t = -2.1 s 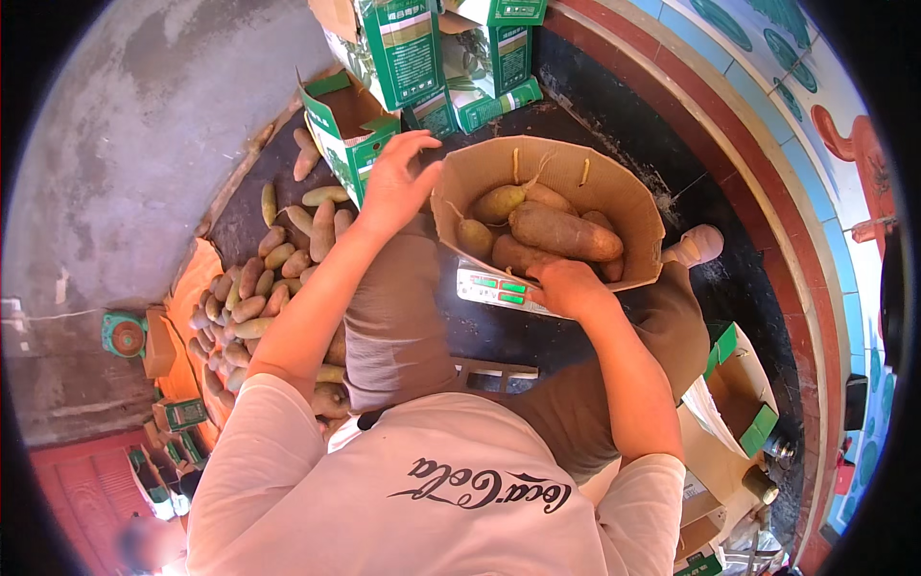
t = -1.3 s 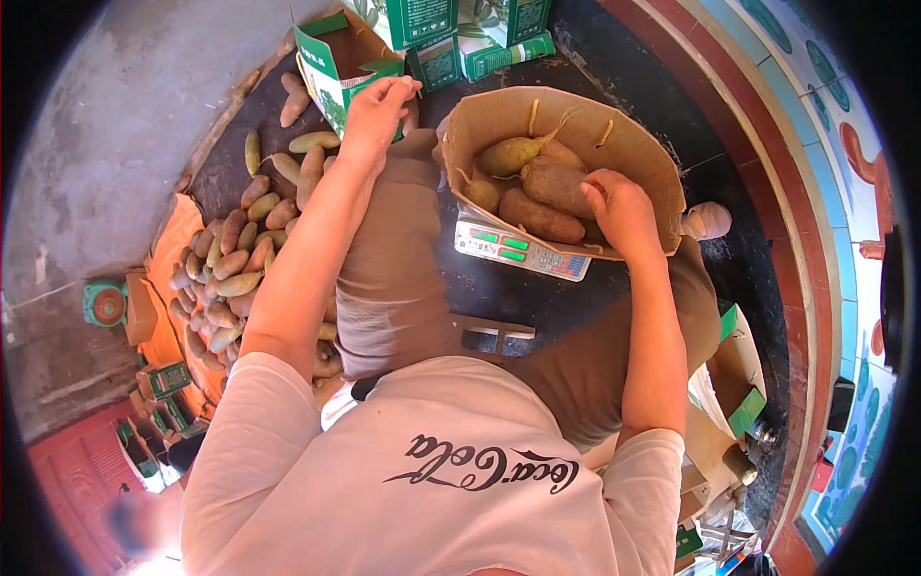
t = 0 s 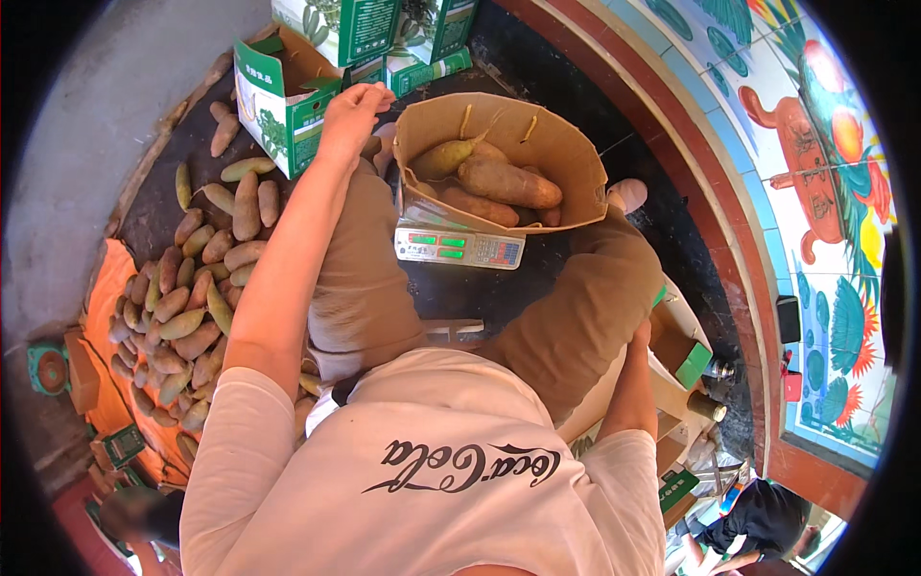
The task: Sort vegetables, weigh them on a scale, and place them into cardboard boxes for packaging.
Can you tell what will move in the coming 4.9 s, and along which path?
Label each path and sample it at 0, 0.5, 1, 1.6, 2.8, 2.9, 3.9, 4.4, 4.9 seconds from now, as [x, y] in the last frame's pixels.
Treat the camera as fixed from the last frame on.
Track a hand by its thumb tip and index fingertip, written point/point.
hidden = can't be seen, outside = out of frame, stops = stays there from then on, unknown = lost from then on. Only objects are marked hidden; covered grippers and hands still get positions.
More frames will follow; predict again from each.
open cardboard box with yellow handles: [499, 163] [499, 163] [499, 163] [499, 160] [627, 326] [628, 336] [613, 395] stops
green and white box with green flaps: [673, 343] [673, 325] [665, 268] [660, 257] stops
open cardboard box with yellow handles: [673, 468] [673, 468] [673, 468] [673, 468] [673, 468] [673, 468] [660, 470] [761, 233] [491, 137]
left hand: [382, 84]/[393, 94] [392, 86]/[402, 98] [397, 100]/[402, 108] [421, 209]/[427, 198] [579, 283]/[576, 281] [583, 294]/[580, 291] [456, 98]/[442, 55] [455, 95]/[427, 53] [432, 103]/[411, 73]
right hand: [625, 306]/[633, 303] [630, 305]/[637, 307] [643, 240]/[650, 247] [585, 150]/[594, 138] [664, 352]/[668, 361] [664, 365]/[667, 374] [643, 438]/[646, 442] [719, 330]/[726, 323] [512, 204]/[517, 194]

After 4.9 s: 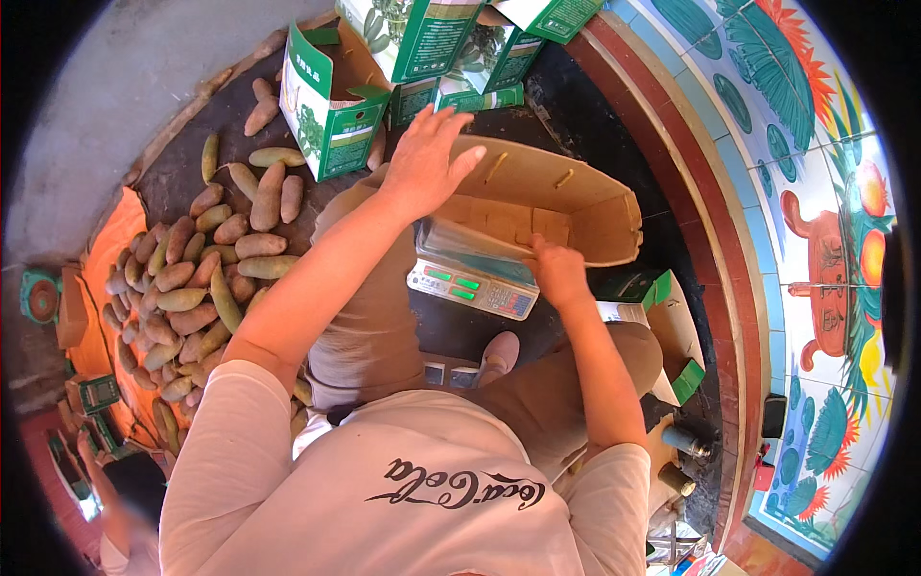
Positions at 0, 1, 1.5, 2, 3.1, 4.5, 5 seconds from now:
green and white box with green flaps: [665, 331] [665, 341] [674, 424] [603, 473] stops
open cardboard box with yellow handles: [532, 204] [555, 210] [552, 210] [532, 219] [529, 210] [485, 194] [535, 213]
plump brown radish: hidden hidden hidden hidden hidden [370, 290] [306, 203]
left hand: [480, 151]/[464, 112] [454, 244]/[457, 224] [459, 244]/[461, 227] [463, 241]/[472, 233] [474, 221]/[482, 216] [384, 314]/[360, 305] [313, 222]/[306, 226]
right hand: [533, 262]/[540, 253] [632, 345]/[641, 348] [661, 417]/[669, 420] [674, 395]/[682, 390] [535, 276]/[536, 272] [542, 298]/[538, 277] [516, 289]/[519, 281]

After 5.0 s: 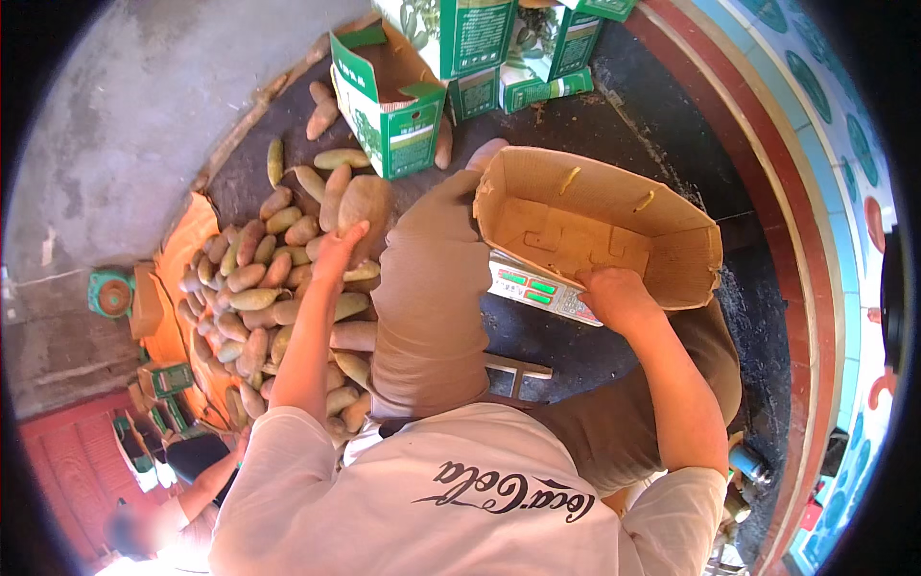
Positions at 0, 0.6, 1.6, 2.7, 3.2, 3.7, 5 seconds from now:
plump brown radish: [366, 210] [557, 224] [576, 255] stops
long reddish radish: [353, 336] [353, 336] [353, 336] [348, 341] [355, 334] [327, 317] [445, 154]
left hand: [375, 229]/[370, 231] [549, 236]/[517, 211] [379, 313]/[378, 306] [396, 342]/[396, 334] [396, 343]/[396, 322] [382, 308]/[353, 284] [383, 179]/[364, 122]
right hand: [588, 299]/[592, 289] [583, 277]/[578, 275] [579, 288]/[584, 276] [592, 297]/[584, 277] [594, 299]/[584, 279] [585, 300]/[587, 288] [569, 237]/[593, 167]

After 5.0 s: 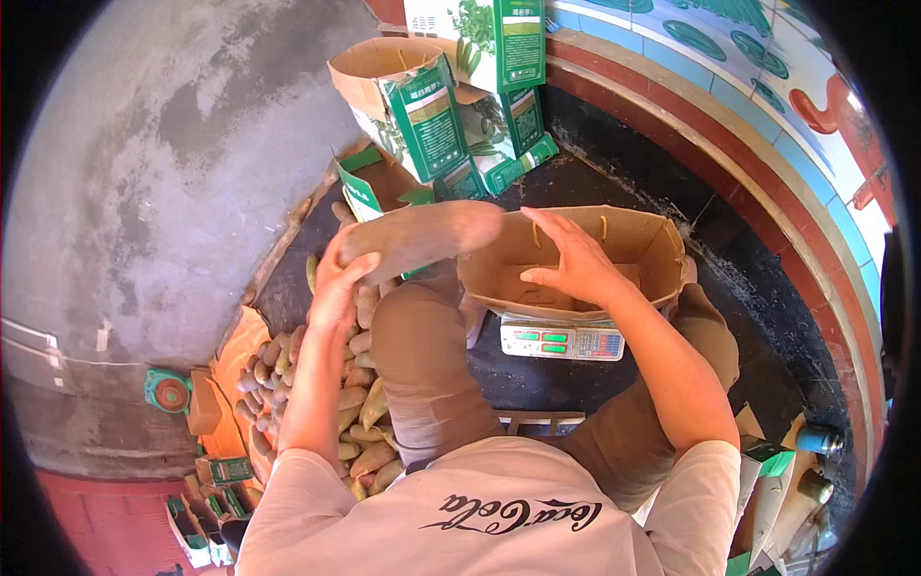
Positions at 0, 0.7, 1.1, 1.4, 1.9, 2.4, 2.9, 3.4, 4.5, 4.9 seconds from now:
long reddish radish: [420, 236] [595, 281] [572, 290] [569, 289] [590, 283] [577, 264] [566, 272] stops
green radish: [403, 443] [403, 443] [403, 443] [403, 443] [403, 443] [403, 443] [403, 443] [403, 443] [426, 459] [414, 450]
left hand: [380, 261]/[365, 225] [512, 305]/[511, 266] [498, 323]/[496, 318] [514, 322]/[513, 321] [525, 319]/[526, 316] [531, 302]/[531, 300] [398, 252]/[397, 243] [404, 418]/[404, 416] [420, 454]/[416, 443] [423, 461]/[413, 451]
right hand: [534, 275]/[534, 214] [597, 293]/[610, 269] [573, 303]/[586, 282] [566, 303]/[577, 274] [597, 283]/[602, 268] [560, 292]/[566, 281] [556, 315]/[564, 304] [578, 318]/[581, 307] [585, 329]/[586, 317] [578, 331]/[582, 319]

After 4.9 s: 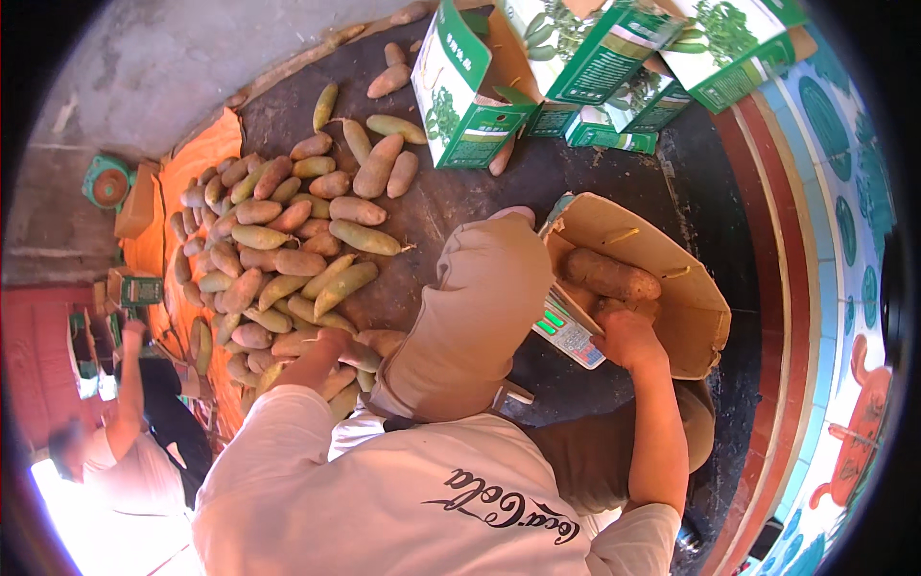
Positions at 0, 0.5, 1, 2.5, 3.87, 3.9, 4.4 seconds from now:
green radish: [357, 354] [404, 190] [611, 252] [568, 243] stops
tapered reddish-brown radish: [383, 343] hidden hidden [397, 345] [375, 287] [375, 276] [536, 137]
left hand: [356, 363]/[348, 346] [391, 216]/[362, 195] [601, 252]/[598, 212] [391, 358]/[394, 331] [388, 306]/[379, 283] [389, 295]/[376, 271] [537, 158]/[516, 105]
right hand: [599, 343]/[606, 332] [600, 336]/[609, 329] [614, 327]/[608, 324] [617, 336]/[619, 322] [626, 311]/[632, 298] [634, 304]/[640, 293] [704, 266]/[699, 262]

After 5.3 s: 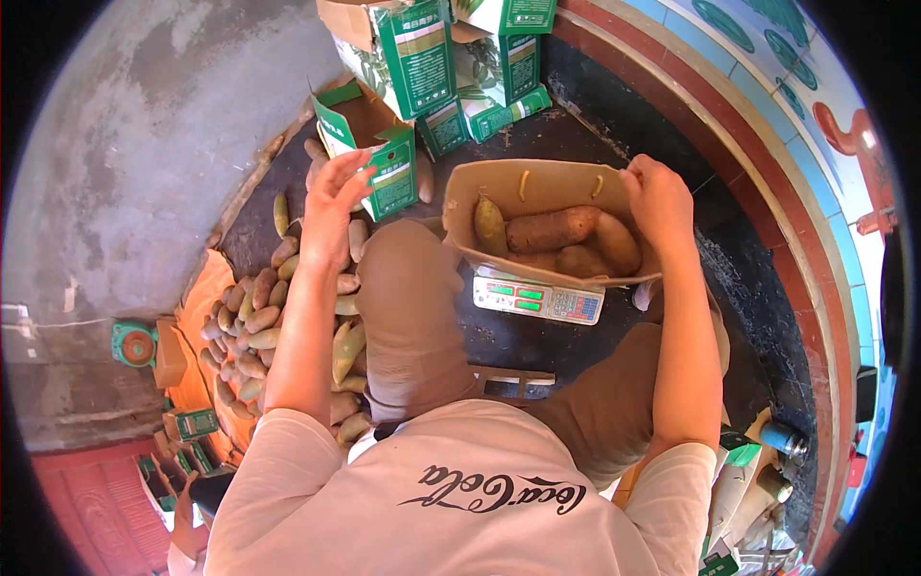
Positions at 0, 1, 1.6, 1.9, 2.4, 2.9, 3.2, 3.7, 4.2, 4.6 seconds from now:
tapered brown radish: hidden hidden hidden hidden [447, 451] [413, 406] [353, 292] [476, 194] [548, 265] [548, 265]
left hand: [367, 175]/[366, 155] [420, 421]/[420, 406] [438, 428]/[435, 405] [447, 419]/[450, 407] [452, 417]/[439, 413] [428, 390]/[417, 384] [359, 305]/[341, 297] [462, 208]/[453, 167] [370, 227]/[364, 210] [386, 375]/[379, 370]
right hand: [626, 178]/[636, 178] [575, 193]/[577, 205] [570, 201]/[570, 204] [567, 206]/[569, 209] [567, 214]/[570, 217] [551, 207]/[554, 204] [568, 203]/[573, 201] [579, 192]/[585, 189] [579, 195]/[584, 192] [553, 238]/[560, 233]

